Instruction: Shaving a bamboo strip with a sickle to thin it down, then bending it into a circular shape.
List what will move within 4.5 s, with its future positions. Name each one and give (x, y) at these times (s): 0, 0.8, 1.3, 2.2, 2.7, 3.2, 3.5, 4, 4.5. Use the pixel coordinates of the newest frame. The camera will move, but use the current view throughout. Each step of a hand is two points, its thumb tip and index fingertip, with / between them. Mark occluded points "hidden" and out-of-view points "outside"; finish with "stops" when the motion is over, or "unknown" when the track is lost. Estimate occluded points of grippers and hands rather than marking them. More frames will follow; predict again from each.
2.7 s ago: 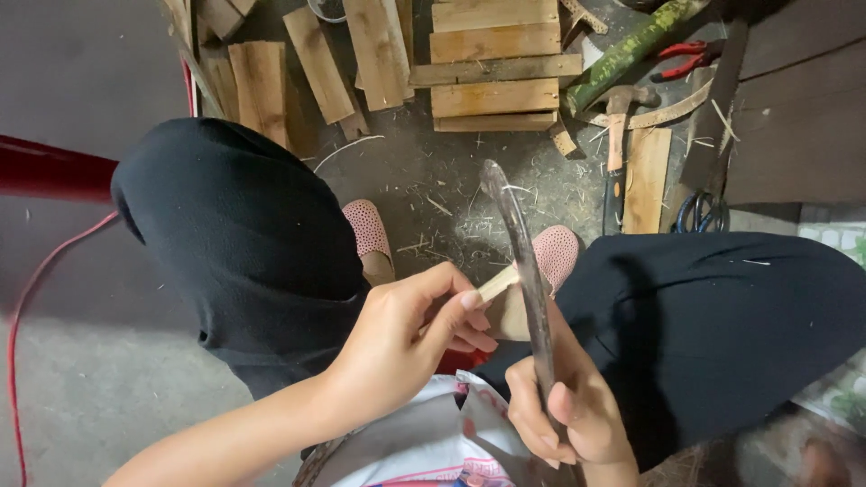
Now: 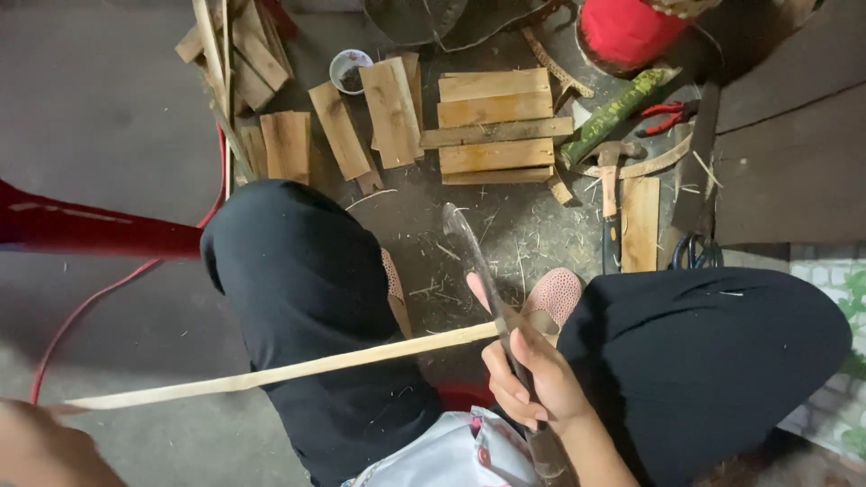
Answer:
curved metal sickle: (509, 338) (529, 347) (480, 363) (477, 362) (481, 361) (482, 364) (496, 354) (530, 361) (525, 360)
long thin bamboo strip: (271, 376) (296, 391) (291, 408) (276, 389) (286, 397) (290, 398) (299, 400) (305, 410) (291, 408)
left hand: (30, 414)/(33, 412) (464, 340)/(463, 344) (456, 351)/(474, 328) (456, 351)/(466, 321) (458, 354)/(471, 324) (461, 356)/(470, 329) (467, 356)/(470, 341) (480, 352)/(483, 357) (483, 359)/(485, 364)
right hand: (517, 332)/(475, 282) (540, 388)/(537, 297) (479, 403)/(500, 311) (484, 406)/(497, 318) (488, 402)/(494, 318) (490, 405)/(490, 320) (511, 409)/(499, 311) (565, 429)/(519, 325) (555, 413)/(502, 331)

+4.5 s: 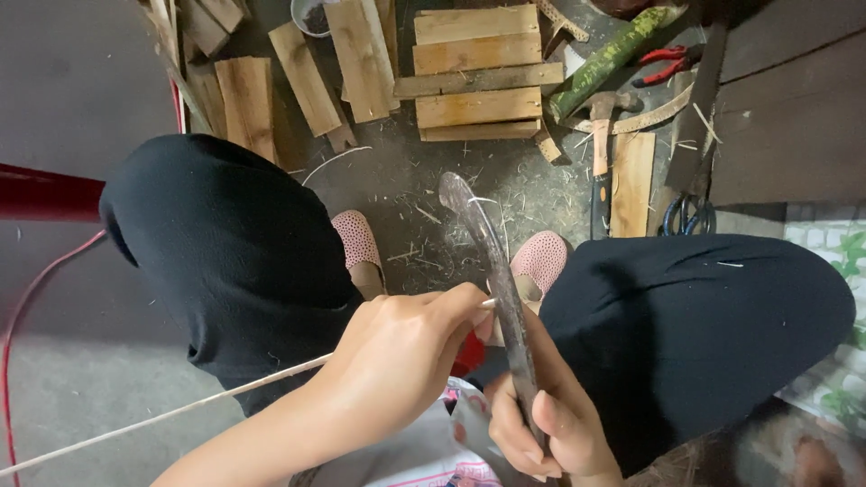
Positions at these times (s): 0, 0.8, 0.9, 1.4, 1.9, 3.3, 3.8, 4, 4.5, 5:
curved metal sickle: (514, 331) (525, 335) (528, 341) (567, 340) (522, 336) (582, 349) hidden outside (731, 184) (666, 162)
long thin bamboo strip: (244, 388) (237, 369) (238, 368) (257, 382) (250, 371) (250, 379) (275, 375) (303, 369) (418, 273) (387, 257)
left hand: (466, 331)/(469, 336) (472, 330)/(481, 299) (474, 320)/(480, 298) (457, 327)/(470, 316) (463, 339)/(471, 317) (468, 322)/(476, 304) (470, 319)/(475, 302) (445, 318)/(465, 286) (409, 283)/(413, 277) (390, 269)/(397, 257)
right hand: (546, 392)/(489, 299) (551, 397)/(495, 296) (552, 392)/(494, 289) (558, 413)/(532, 288) (499, 403)/(510, 287) (563, 388)/(506, 288) (559, 381)/(521, 275) (799, 441)/(752, 418) (633, 252)/(676, 232) (600, 208)/(628, 190)

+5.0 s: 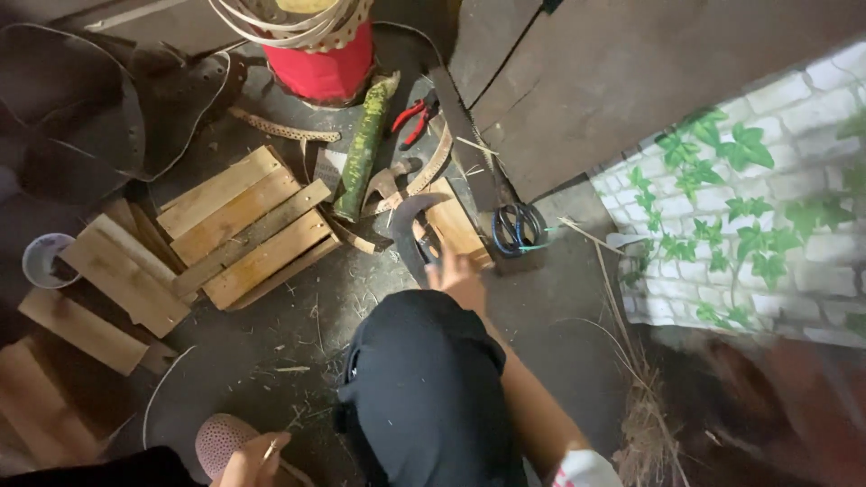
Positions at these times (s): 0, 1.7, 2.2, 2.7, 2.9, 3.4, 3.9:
long thin bamboo strip: (271, 449) hidden (323, 431) (311, 466) (292, 485) (310, 469) (312, 452)
purple plastic string: hidden hidden (583, 248) (607, 327) (580, 290) (531, 223) (567, 235)
right hand: (436, 270)/(448, 241) (570, 199)/(567, 202) (581, 262)/(578, 262) (634, 350)/(636, 338) (589, 391)/(604, 388) (545, 228)/(548, 215) (628, 227)/(623, 224)

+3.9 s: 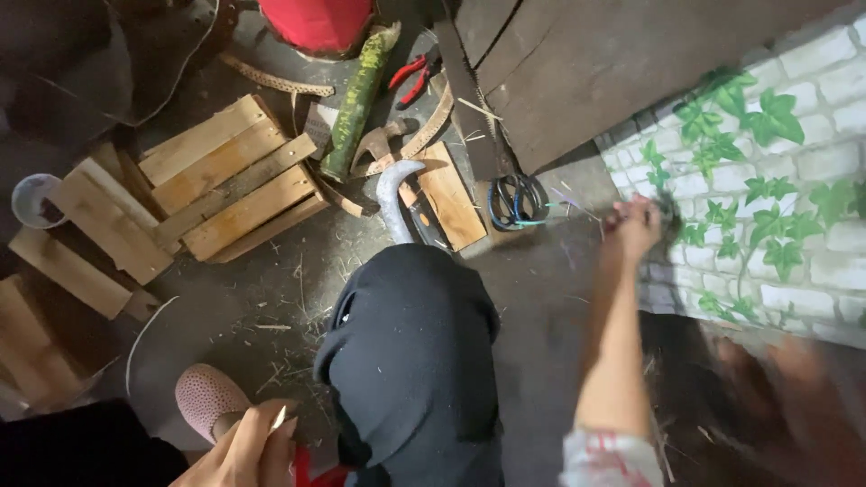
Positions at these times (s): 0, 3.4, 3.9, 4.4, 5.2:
long thin bamboo strip: (279, 418) hidden hidden hidden outside
purple plastic string: (575, 206) (138, 103) hidden hidden (35, 158)
right hand: (643, 200)/(638, 196) (471, 251)/(477, 235) (612, 271)/(629, 244) (331, 360)/(328, 354) (385, 298)/(372, 278)

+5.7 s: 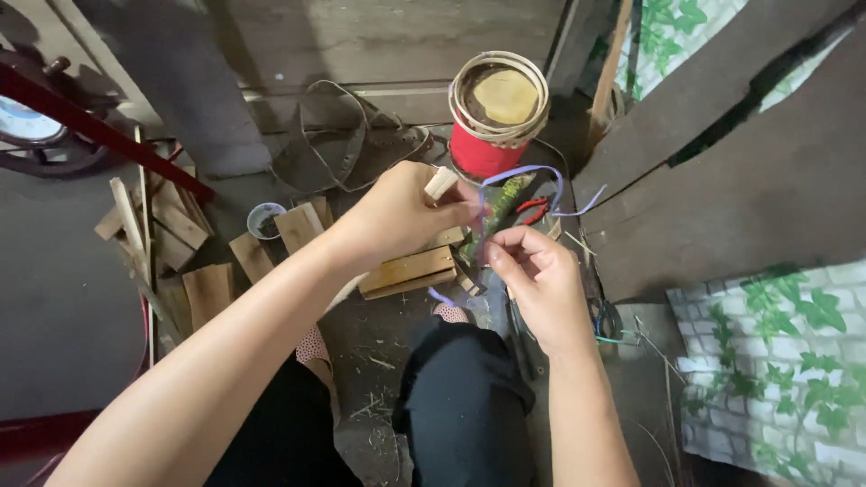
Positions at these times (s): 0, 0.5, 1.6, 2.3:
long thin bamboo strip: (355, 281) (435, 195) (455, 196) (467, 191)
purple plastic string: (483, 210) (481, 216) (504, 221) (514, 215)
left hand: (481, 214)/(481, 217) (471, 217)/(475, 223) (486, 227)/(486, 227) (499, 220)/(499, 220)
right hand: (490, 254)/(486, 254) (476, 247)/(475, 250) (503, 239)/(501, 240) (512, 234)/(508, 234)

